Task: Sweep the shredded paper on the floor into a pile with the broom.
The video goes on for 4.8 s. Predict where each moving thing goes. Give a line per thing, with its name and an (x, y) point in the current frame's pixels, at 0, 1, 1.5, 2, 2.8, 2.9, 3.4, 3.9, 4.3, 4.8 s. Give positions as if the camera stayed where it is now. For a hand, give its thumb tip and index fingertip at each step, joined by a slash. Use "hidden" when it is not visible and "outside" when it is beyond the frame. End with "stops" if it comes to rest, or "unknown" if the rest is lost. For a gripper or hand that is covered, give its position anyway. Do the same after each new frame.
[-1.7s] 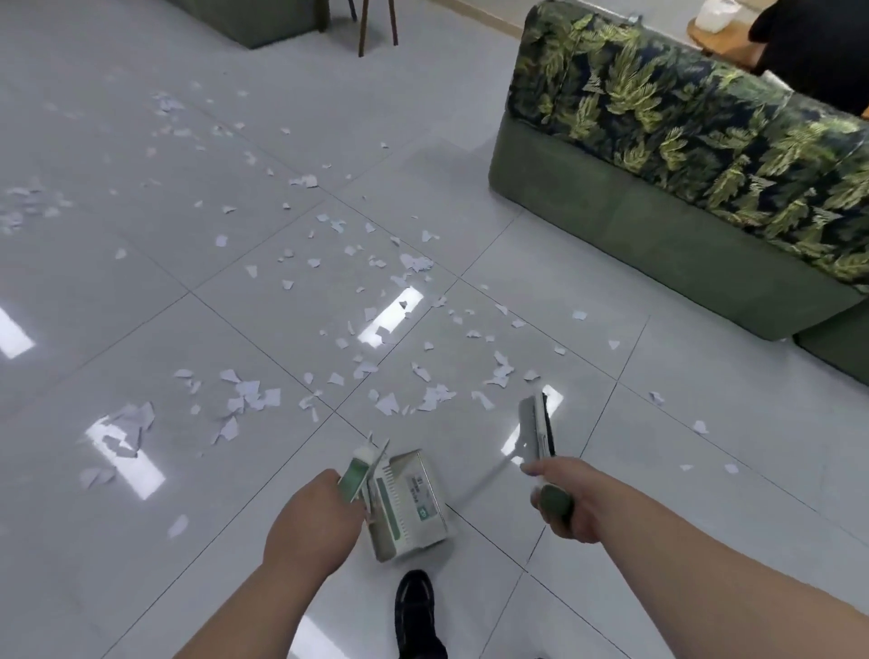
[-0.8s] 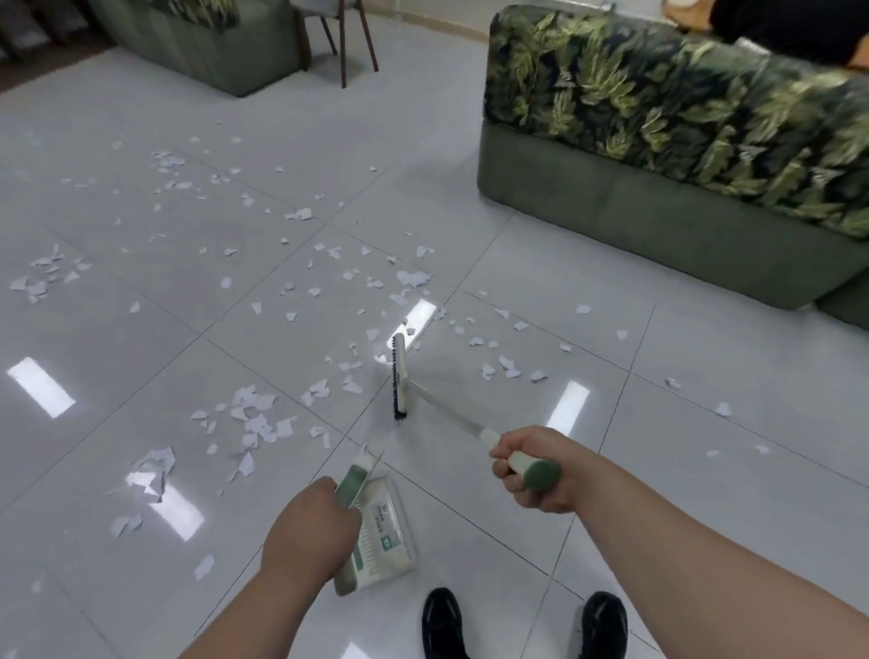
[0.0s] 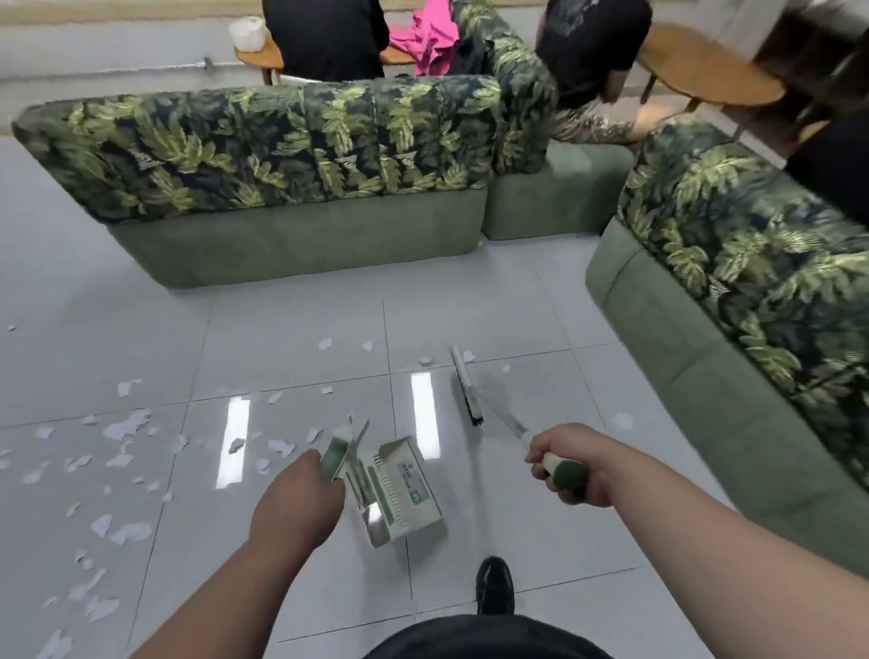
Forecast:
white broom with green handle tip: (500, 414) (622, 376) (410, 318) (328, 306) (304, 289) (281, 288) (181, 280) (234, 273) (199, 310) (23, 452)
white and green long-handled dustpan: (388, 489) (506, 404) (363, 368) (267, 381) (258, 395) (256, 390) (243, 360) (232, 371) (189, 434) (74, 583)
left hand: (324, 479)/(322, 488) (438, 374)/(434, 379) (306, 373)/(303, 376) (233, 385)/(227, 389) (205, 427)/(202, 430) (205, 424)/(203, 429) (192, 414)/(193, 421) (172, 427)/(177, 431) (127, 507)/(129, 514) outside
right hand: (534, 467)/(531, 458) (622, 420)/(616, 418) (416, 352)/(414, 349) (372, 326)/(371, 325) (311, 323)/(312, 321) (286, 328)/(285, 326) (209, 289)/(210, 285) (255, 298)/(253, 299) (200, 368)/(196, 364) (3, 490)/(6, 480)

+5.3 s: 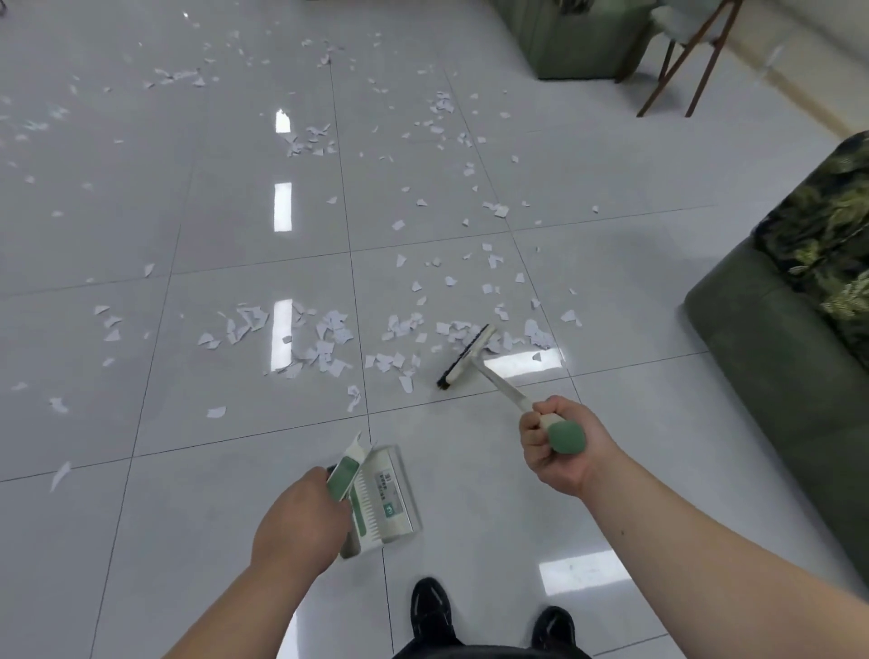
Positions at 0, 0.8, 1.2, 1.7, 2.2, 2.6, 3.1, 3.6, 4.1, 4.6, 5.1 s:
white broom with green handle tip: (500, 385) (673, 312) (622, 264) (599, 241) (701, 236) (666, 225) (519, 168) (447, 143) (530, 132) (592, 112) (535, 95)
white and green long-handled dustpan: (375, 500) (541, 371) (567, 324) (573, 311) (605, 285) (584, 248) (485, 201) (416, 180) (445, 164) (499, 136) (506, 128)
left hand: (333, 495)/(333, 505) (474, 353)/(469, 359) (504, 321)/(503, 325) (524, 302)/(522, 306) (548, 267)/(543, 272) (528, 232)/(521, 238) (446, 196)/(442, 198) (390, 179)/(390, 178) (409, 154)/(409, 156) (460, 124)/(458, 124) (467, 128)/(467, 125)
right hand: (528, 414)/(532, 417) (669, 351)/(672, 345) (606, 304)/(605, 300) (625, 280)/(625, 273) (705, 278)/(698, 277) (668, 254)/(666, 255) (516, 195)/(515, 197) (475, 161)/(476, 160) (546, 158)/(544, 161) (593, 137)/(591, 139) (523, 126)/(519, 122)

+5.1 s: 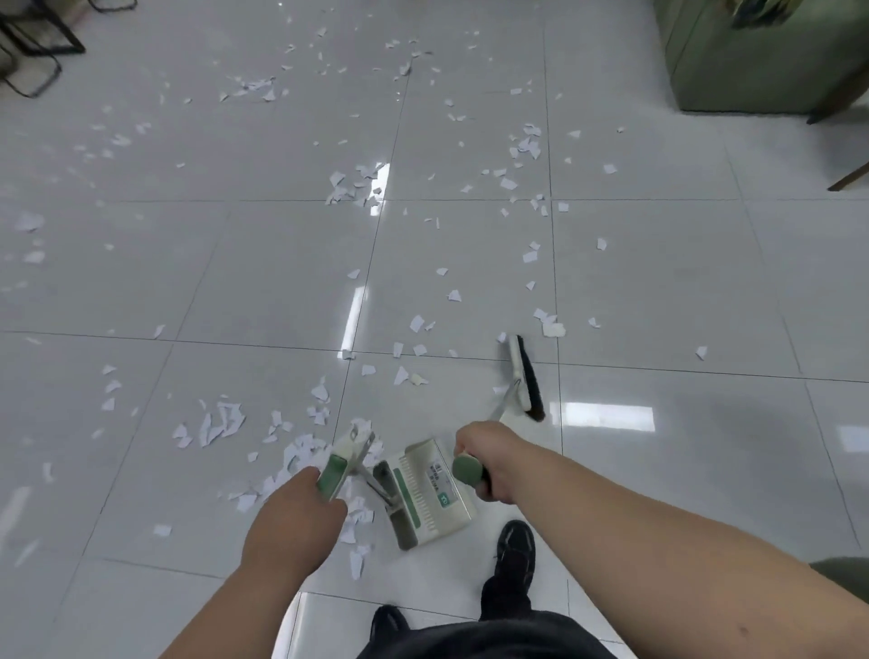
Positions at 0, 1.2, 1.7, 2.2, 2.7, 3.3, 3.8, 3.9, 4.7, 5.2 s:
white broom with green handle tip: (516, 389) (736, 366) (811, 364) (644, 273) (452, 203) (499, 155) (659, 91) (670, 88) (506, 94) (581, 53)
white and green long-handled dustpan: (414, 492) (584, 399) (634, 360) (522, 290) (424, 243) (441, 212) (547, 137) (558, 133) (517, 150) (531, 121)
left hand: (324, 504)/(318, 509) (513, 368)/(510, 370) (559, 317)/(556, 321) (473, 267)/(470, 266) (389, 248)/(387, 247) (404, 206)/(402, 207) (489, 129)/(489, 130) (498, 125)/(496, 126) (468, 150)/(467, 152) (483, 117)/(481, 119)
right hand: (470, 458)/(463, 448) (737, 442)/(747, 436) (814, 431)/(818, 426) (619, 324)/(621, 319) (467, 232)/(469, 230) (525, 185)/(525, 182) (656, 132)/(656, 129) (665, 130)/(667, 123) (541, 110)/(539, 113) (614, 77)/(616, 71)

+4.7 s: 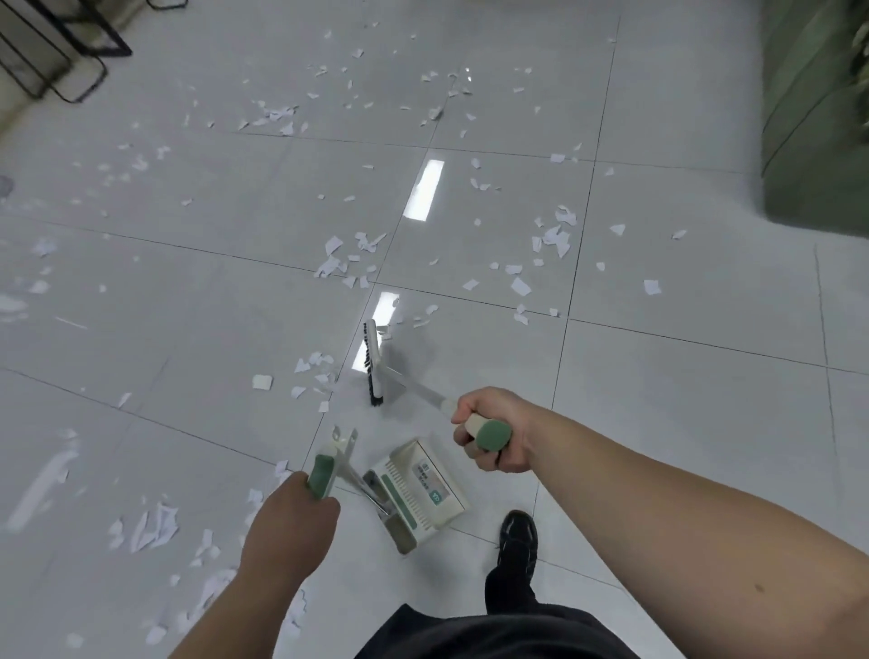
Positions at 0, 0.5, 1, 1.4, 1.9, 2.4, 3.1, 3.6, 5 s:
white broom with green handle tip: (414, 387) (533, 358) (597, 316) (482, 264) (295, 271) (304, 252) (624, 160) (769, 140) (475, 118)
white and green long-handled dustpan: (407, 493) (441, 440) (466, 377) (372, 339) (267, 339) (274, 323) (497, 210) (605, 189) (402, 187)
left hand: (318, 506)/(315, 512) (360, 438)/(358, 440) (375, 363)/(371, 366) (306, 342)/(299, 346) (228, 354)/(223, 357) (230, 330)/(223, 332) (448, 193)/(445, 193) (526, 170)/(526, 170) (354, 183)/(350, 182)
right hand: (459, 428)/(461, 422) (576, 422)/(581, 410) (616, 382)/(615, 376) (488, 311)/(489, 306) (318, 304)/(319, 299) (343, 280)/(344, 275) (635, 208)/(635, 204) (741, 184)/(741, 181) (486, 163)/(485, 160)

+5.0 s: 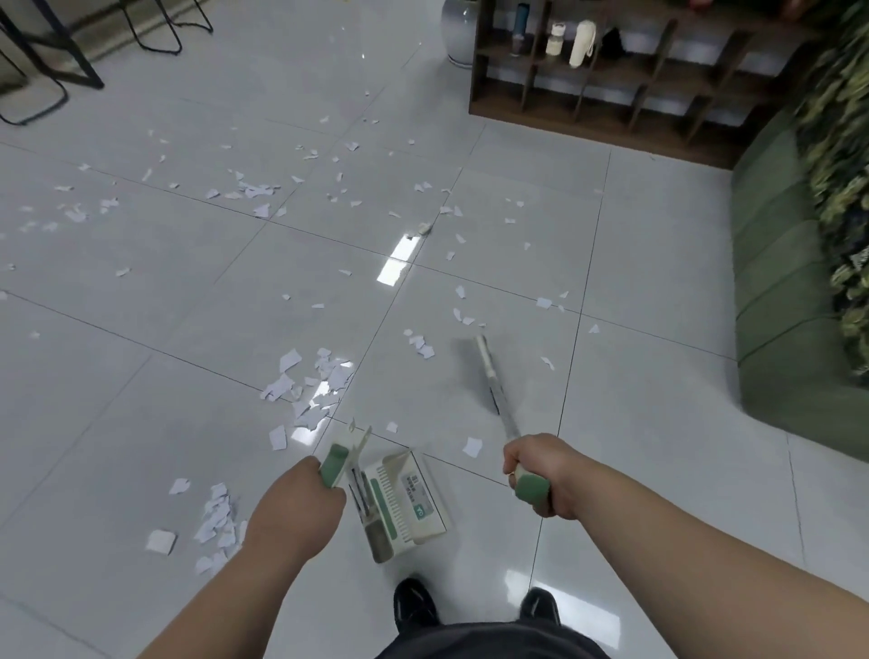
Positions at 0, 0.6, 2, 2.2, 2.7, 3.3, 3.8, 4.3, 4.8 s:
white broom with green handle tip: (500, 401) (354, 435) (664, 254) (686, 253) (583, 245) (423, 219) (439, 219) (344, 238) (461, 197)
white and green long-handled dustpan: (392, 503) (280, 556) (569, 306) (594, 297) (533, 299) (396, 278) (356, 278) (351, 299) (411, 255)
left hand: (325, 488)/(318, 493) (200, 558)/(193, 567) (502, 293)/(500, 293) (520, 279)/(519, 282) (477, 281)/(474, 283) (351, 269)/(348, 274) (305, 277)/(303, 279) (297, 294)/(291, 296) (382, 237)/(378, 242)
right hand: (510, 475)/(508, 463) (337, 498)/(338, 485) (672, 298)/(670, 294) (684, 294)/(685, 289) (575, 287)/(574, 281) (463, 236)/(462, 237) (440, 258)/(440, 254) (374, 253)/(371, 257) (485, 223)/(483, 222)

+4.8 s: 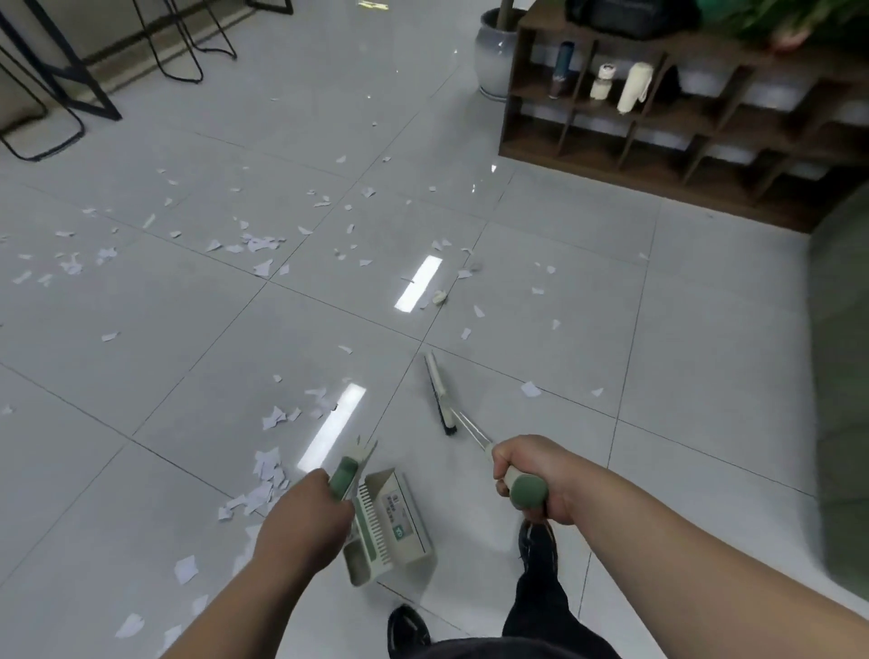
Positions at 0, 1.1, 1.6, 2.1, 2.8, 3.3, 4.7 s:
white broom with green handle tip: (466, 423) (560, 317) (459, 299) (475, 263) (331, 301) (464, 223) (448, 186)
white and green long-handled dustpan: (383, 523) (541, 390) (421, 364) (369, 333) (340, 372) (403, 287) (470, 222)
left hand: (342, 490)/(334, 503) (471, 379)/(467, 383) (368, 363)/(364, 367) (328, 341)/(325, 344) (291, 366)/(289, 370) (370, 277)/(367, 282) (419, 224)/(419, 225)
right hand: (499, 479)/(496, 469) (569, 364)/(567, 358) (511, 324)/(505, 322) (485, 303)/(483, 299) (384, 312)/(378, 315) (493, 254)/(492, 252) (475, 200)/(469, 208)

